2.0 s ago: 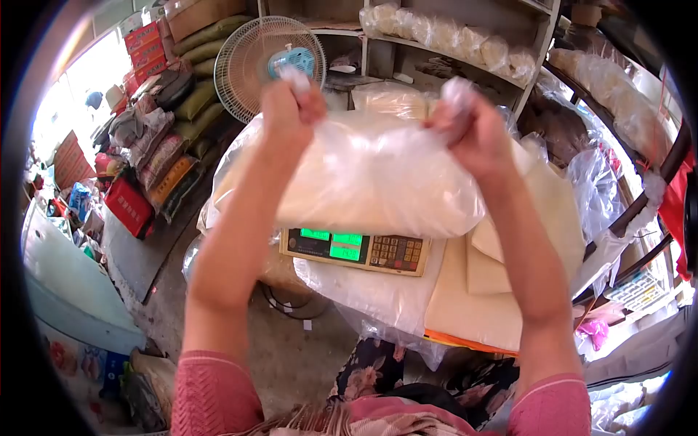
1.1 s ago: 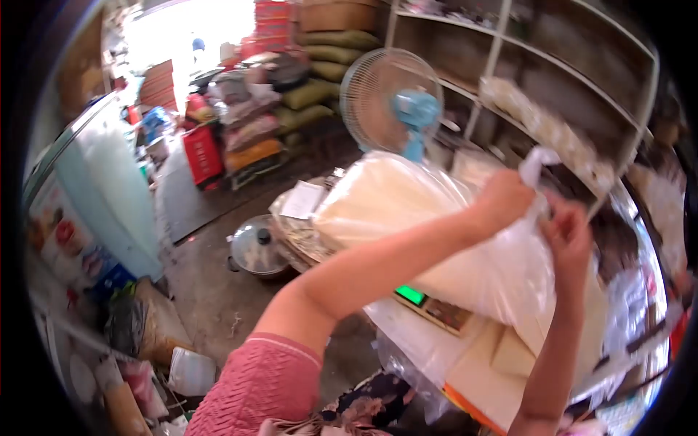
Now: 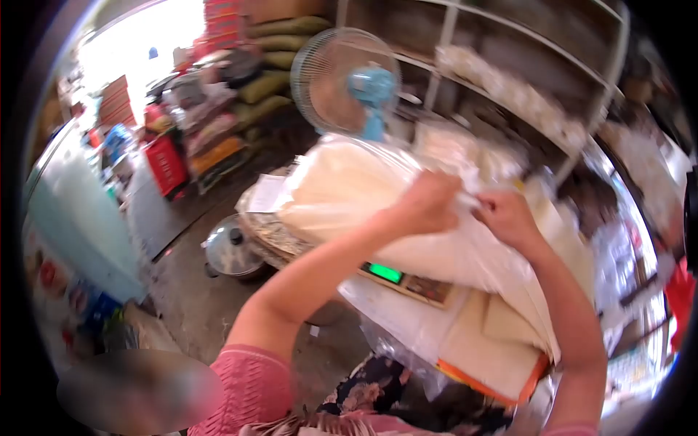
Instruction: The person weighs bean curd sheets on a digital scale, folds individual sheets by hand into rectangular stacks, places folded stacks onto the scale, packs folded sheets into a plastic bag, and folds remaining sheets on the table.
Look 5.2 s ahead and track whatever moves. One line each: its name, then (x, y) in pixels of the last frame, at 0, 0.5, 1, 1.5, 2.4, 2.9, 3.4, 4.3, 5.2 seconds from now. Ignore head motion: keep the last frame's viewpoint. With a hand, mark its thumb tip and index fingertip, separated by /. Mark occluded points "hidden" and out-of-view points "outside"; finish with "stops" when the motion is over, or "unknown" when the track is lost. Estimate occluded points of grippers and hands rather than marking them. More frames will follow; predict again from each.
clear plastic bag of bean curd sheets: (409, 218) (436, 215) (434, 219) (608, 407) hidden outside (550, 406) hidden (569, 395)
pile of large flat bean curd sheets: (540, 267) (540, 267) (540, 267) (540, 267) (540, 267) (540, 267) (540, 267) (540, 267) (571, 283)
left hand: (454, 216)/(458, 197) (437, 208)/(450, 202) (406, 170)/(411, 148) (387, 330)/(382, 298) (415, 400)/(420, 399) (413, 390)/(417, 390) (410, 385)/(414, 381) (360, 386)/(361, 386) (493, 315)/(489, 313)
right hand: (475, 215)/(476, 208) (478, 224)/(467, 200) (448, 219)/(458, 197) (613, 371)/(635, 334) unknown

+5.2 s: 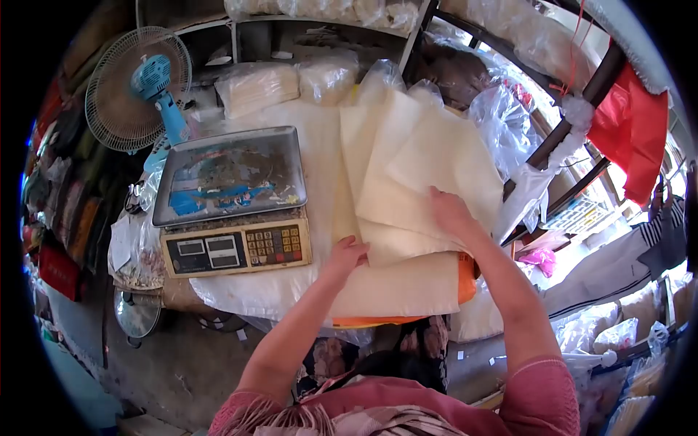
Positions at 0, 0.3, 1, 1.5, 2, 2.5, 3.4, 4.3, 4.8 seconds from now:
pile of large flat bean curd sheets: (420, 180) (417, 175) (415, 176) (418, 172) (409, 179) (417, 177) (520, 129) (402, 235) (403, 235)
stack of folded bean curd sheets: hidden hidden hidden hidden hidden hidden (412, 209) (213, 183) (214, 181)
left hand: (367, 243)/(364, 241) (378, 227)/(377, 223) (384, 228)/(382, 211) (384, 234)/(382, 217) (383, 229)/(379, 214) (374, 206)/(389, 204) (417, 206)/(402, 210) (196, 160)/(177, 144) (350, 234)/(321, 214)
right hand: (434, 202)/(432, 189) (446, 183)/(440, 173) (439, 173)/(433, 150) (420, 220)/(411, 184) (459, 132)/(454, 116) (428, 244)/(428, 211) (579, 91)/(576, 74) (449, 288)/(452, 282) (467, 235)/(471, 228)

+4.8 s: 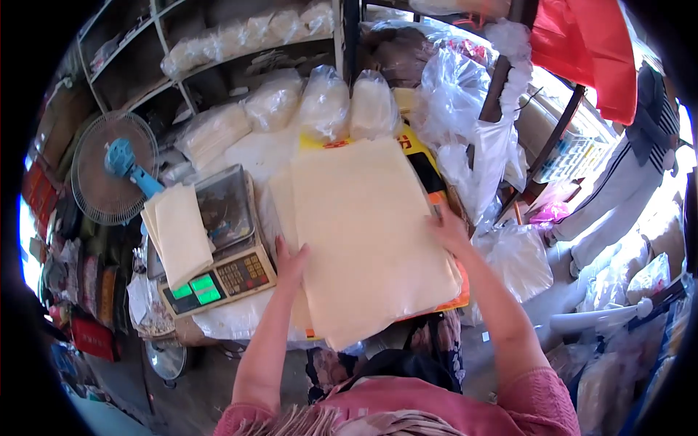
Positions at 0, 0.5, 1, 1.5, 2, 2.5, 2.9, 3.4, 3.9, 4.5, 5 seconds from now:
stack of folded bean curd sheets: (178, 234) (178, 234) (178, 234) (178, 234) (178, 234) (178, 234) (178, 234) (180, 229) (194, 192) (359, 214) (300, 219)
left hand: (308, 248)/(281, 235) (313, 281)/(290, 255) (315, 268)/(303, 233) (310, 267)/(296, 237) (298, 293)/(284, 268) (313, 322)/(291, 288) (269, 318)/(251, 288) (158, 220)/(165, 229) (187, 202)/(174, 188) (353, 267)/(314, 195) (305, 259)/(273, 214)
right hand: (429, 218)/(436, 208) (418, 236)/(430, 216) (427, 238)/(430, 231) (425, 245)/(430, 240) (393, 267)/(393, 251) (339, 315)/(337, 311) (316, 319)/(310, 305) (193, 232)/(203, 226) (216, 190)/(231, 162) (364, 261)/(375, 206) (317, 237)/(323, 204)

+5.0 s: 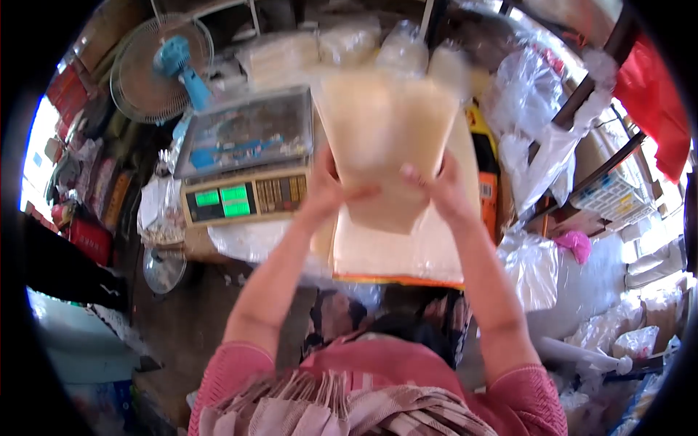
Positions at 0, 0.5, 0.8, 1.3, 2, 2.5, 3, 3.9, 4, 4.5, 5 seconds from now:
stack of folded bean curd sheets: (384, 147) (219, 137) stops
single bean curd sheet: hidden hidden hidden (403, 182) (406, 176) (486, 92) (417, 199) (418, 163) (420, 167) (402, 198) (405, 179)
left hand: (373, 189)/(349, 136) (206, 132)/(209, 131) (215, 143)/(205, 127) (313, 233)/(318, 221) (363, 257)/(364, 240) (380, 257)/(382, 226) (351, 242)/(356, 231) (383, 224)/(399, 200) (392, 233)/(406, 203) (355, 243)/(358, 228) (363, 235)/(370, 205)
right hand: (403, 168)/(412, 140) (349, 260)/(354, 248) (349, 250)/(353, 245) (340, 252)/(346, 243) (397, 208)/(388, 205) (520, 124)/(508, 105) (512, 260)/(478, 231) (462, 216)/(457, 210) (468, 197)/(465, 188) (444, 256)/(437, 237) (435, 239)/(437, 200)

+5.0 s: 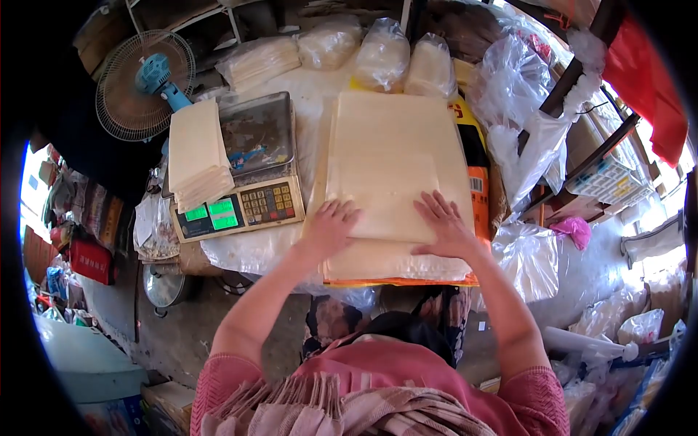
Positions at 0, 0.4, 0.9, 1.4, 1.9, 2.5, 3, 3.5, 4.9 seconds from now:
single bean curd sheet: (390, 180) (398, 195) (344, 182) (185, 135) stops
single bean curd sheet: hidden hidden hidden (379, 188) (385, 173) (405, 122) (466, 43) (401, 176) (373, 205)
left hand: (351, 240)/(355, 209) (366, 192)/(354, 170) (333, 215)/(303, 177) (190, 167)/(170, 144) (332, 256)/(330, 226) (364, 251)/(367, 236) (369, 176)/(360, 153) (347, 235)/(356, 225) (325, 219)/(304, 187)
right hand: (423, 240)/(423, 199) (437, 194)/(447, 188) (376, 242)/(379, 217) (363, 260)/(361, 251) (382, 221)/(380, 219) (457, 165)/(436, 147) (538, 43)/(527, 32) (445, 252)/(432, 236) (428, 247)/(412, 232)

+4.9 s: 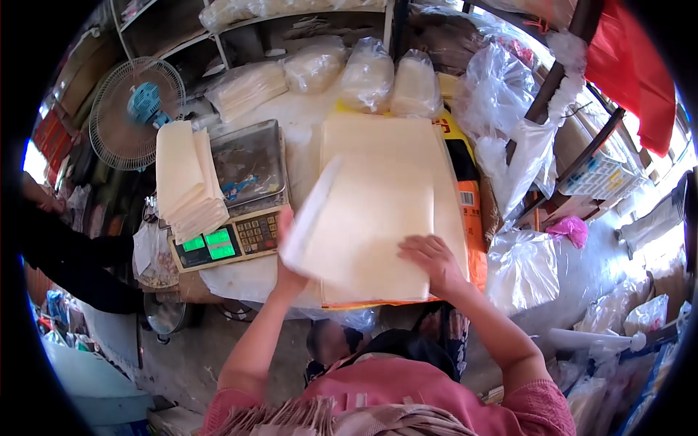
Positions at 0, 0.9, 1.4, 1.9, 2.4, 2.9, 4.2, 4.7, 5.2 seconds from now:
single bean curd sheet: (365, 229) (371, 176) (379, 170) (340, 165) (183, 165) stops
single bean curd sheet: hidden hidden hidden hidden (371, 210) (371, 210) (362, 199) (378, 164) (421, 36)
left hand: (320, 246)/(297, 215) (333, 217)/(318, 200) (361, 215)/(351, 192) (317, 227)/(285, 180) (168, 183)/(156, 164) (289, 272)/(274, 252) (352, 297)/(350, 273) (359, 288)/(362, 274) (370, 232)/(367, 208)
right hand: (421, 266)/(404, 253) (432, 216)/(438, 206) (419, 210)/(423, 184) (377, 219)/(380, 184) (385, 258)/(380, 249) (355, 297)/(350, 286) (359, 251)/(362, 250) (340, 154)/(343, 153) outside

